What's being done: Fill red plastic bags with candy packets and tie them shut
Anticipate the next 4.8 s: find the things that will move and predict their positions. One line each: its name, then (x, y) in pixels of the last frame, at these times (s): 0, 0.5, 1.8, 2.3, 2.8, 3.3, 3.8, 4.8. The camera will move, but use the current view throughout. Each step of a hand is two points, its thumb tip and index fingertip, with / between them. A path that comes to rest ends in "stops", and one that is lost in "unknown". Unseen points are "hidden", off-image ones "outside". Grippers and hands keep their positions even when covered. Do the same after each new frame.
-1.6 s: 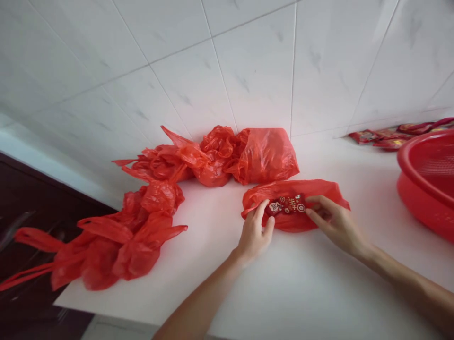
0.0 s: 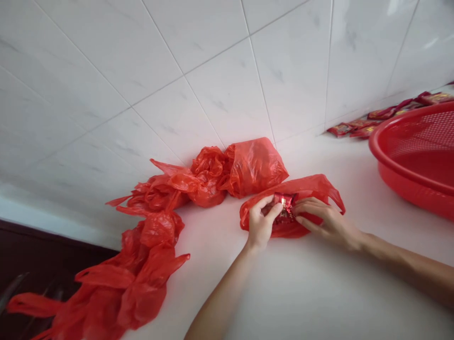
red candy packet with large gold character: (283, 205) (289, 214) (295, 234) (292, 221) (297, 226) (299, 230) (297, 228) (292, 222)
left hand: (281, 202)/(281, 197) (287, 218)/(285, 211) (296, 226)/(301, 224) (289, 220)/(295, 222) (292, 225)/(295, 236) (293, 227)/(294, 214) (292, 226)/(293, 216) (295, 232)/(285, 215)
right hand: (295, 217)/(290, 218) (297, 219)/(293, 216) (294, 224)/(298, 230) (297, 216)/(308, 223) (299, 218)/(307, 232) (299, 219)/(311, 236) (299, 217)/(310, 234) (300, 234)/(289, 213)

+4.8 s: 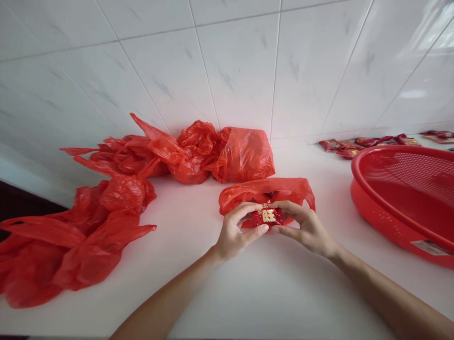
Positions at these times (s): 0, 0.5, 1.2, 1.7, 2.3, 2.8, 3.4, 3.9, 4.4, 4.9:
left hand: (268, 226)/(263, 208) (269, 228)/(265, 210) (267, 228)/(263, 205) (267, 226)/(263, 204) (267, 225)/(263, 205) (266, 226)/(265, 205) (268, 229)/(267, 211) (268, 226)/(267, 218) stops
right hand: (272, 228)/(267, 208) (274, 228)/(269, 207) (273, 227)/(269, 207) (273, 227)/(267, 206) (272, 227)/(267, 204) (272, 229)/(267, 213) (273, 228)/(268, 214) (273, 230)/(267, 217) (273, 231)/(267, 221) (273, 232)/(266, 222)

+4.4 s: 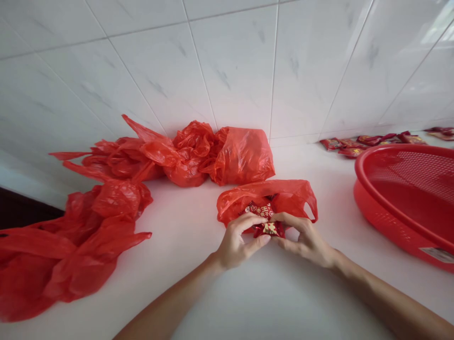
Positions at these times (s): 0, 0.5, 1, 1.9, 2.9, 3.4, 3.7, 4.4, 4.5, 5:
left hand: (270, 237)/(270, 224) (270, 237)/(270, 226) (267, 235)/(265, 210) (265, 232)/(262, 208) (269, 237)/(270, 225) (270, 238)/(270, 226) (267, 238)/(266, 220) (266, 226)/(267, 227) (266, 224)/(264, 233) (261, 219)/(264, 221)
right hand: (273, 238)/(267, 227) (273, 239)/(266, 228) (275, 234)/(271, 222) (275, 231)/(270, 217) (274, 238)/(267, 223) (273, 240)/(270, 227) (275, 238)/(270, 223) (275, 224)/(272, 229) (275, 219)/(273, 234) (275, 216)/(267, 235)

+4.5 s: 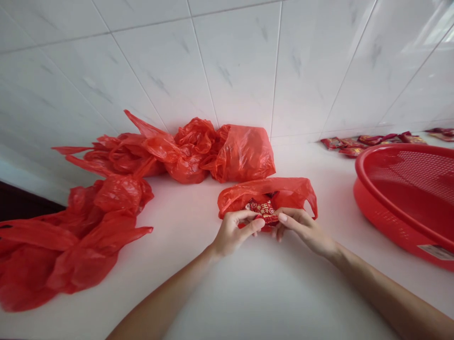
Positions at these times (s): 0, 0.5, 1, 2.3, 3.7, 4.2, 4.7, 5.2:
left hand: (266, 220)/(264, 229) (262, 215)/(264, 218) (262, 214)/(260, 223) (273, 235)/(271, 214) (270, 235)/(269, 222) (269, 235)/(269, 217) (268, 231)/(267, 215) (251, 217)/(252, 200)
right hand: (276, 215)/(273, 230) (275, 213)/(267, 231) (275, 213)/(269, 230) (272, 232)/(267, 221) (274, 234)/(269, 225) (273, 233)/(268, 220) (272, 232)/(266, 217) (286, 207)/(280, 197)

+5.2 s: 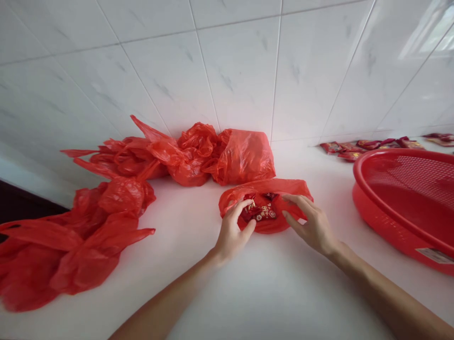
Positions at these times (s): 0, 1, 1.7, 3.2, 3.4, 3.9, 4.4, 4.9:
red plastic bag: (268, 200) (266, 196) (269, 213) (282, 222) (275, 219) (276, 212) stops
left hand: (251, 218)/(253, 202) (238, 208)/(242, 193) (215, 195)/(213, 181) (264, 137)/(256, 116) (260, 142)/(254, 122) (212, 151)/(201, 134) (229, 184)/(199, 158) (232, 173)/(219, 159)
right hand: (285, 209)/(280, 199) (319, 173)/(317, 161) (333, 140)/(326, 128) (261, 212)/(260, 157) (252, 214)/(251, 159) (310, 140)/(284, 150) (310, 139)/(291, 148) (313, 138)/(294, 147)

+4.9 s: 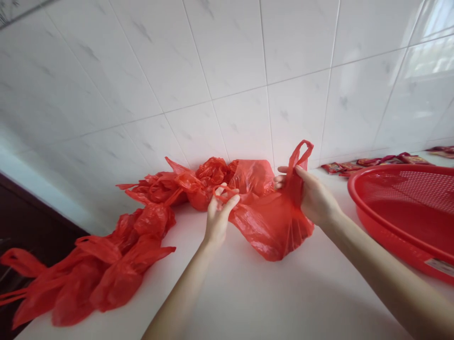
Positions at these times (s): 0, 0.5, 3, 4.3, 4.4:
red plastic bag: (273, 223) (266, 232) (266, 238) stops
left hand: (238, 193)/(229, 184) (235, 174)/(247, 187) (269, 179)/(272, 200) (278, 198)/(251, 216) (277, 200)/(256, 222)
right hand: (293, 163)/(282, 170) (284, 170)/(285, 188) (276, 203)/(268, 207) (281, 207)/(273, 203) (281, 208)/(274, 204)

